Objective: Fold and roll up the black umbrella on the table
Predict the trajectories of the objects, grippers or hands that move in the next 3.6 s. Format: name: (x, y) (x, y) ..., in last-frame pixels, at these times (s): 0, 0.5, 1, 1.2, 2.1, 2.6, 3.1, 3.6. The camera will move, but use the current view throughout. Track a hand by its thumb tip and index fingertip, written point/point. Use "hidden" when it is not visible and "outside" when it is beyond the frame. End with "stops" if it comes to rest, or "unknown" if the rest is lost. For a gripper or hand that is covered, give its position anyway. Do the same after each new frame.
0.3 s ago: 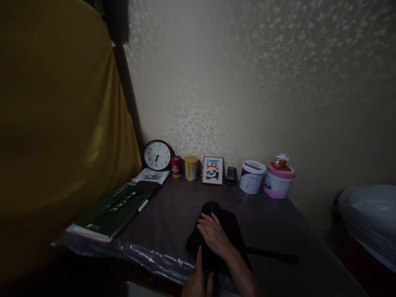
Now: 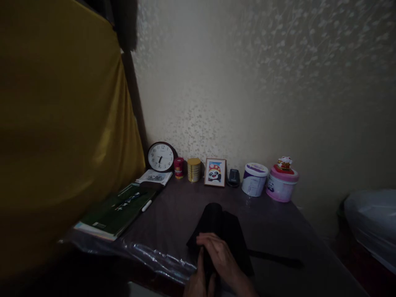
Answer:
left hand: (209, 274)/(200, 251) (212, 274)/(197, 245) (213, 271)/(198, 248) (210, 271)/(198, 248) (209, 265)/(197, 248) (205, 268)/(197, 249) (208, 283)/(200, 246) (206, 283)/(201, 247)
right hand: (206, 242)/(196, 246) (202, 250)/(193, 251) (198, 255)/(194, 253) (217, 241)/(212, 238) (238, 230)/(235, 228) unknown

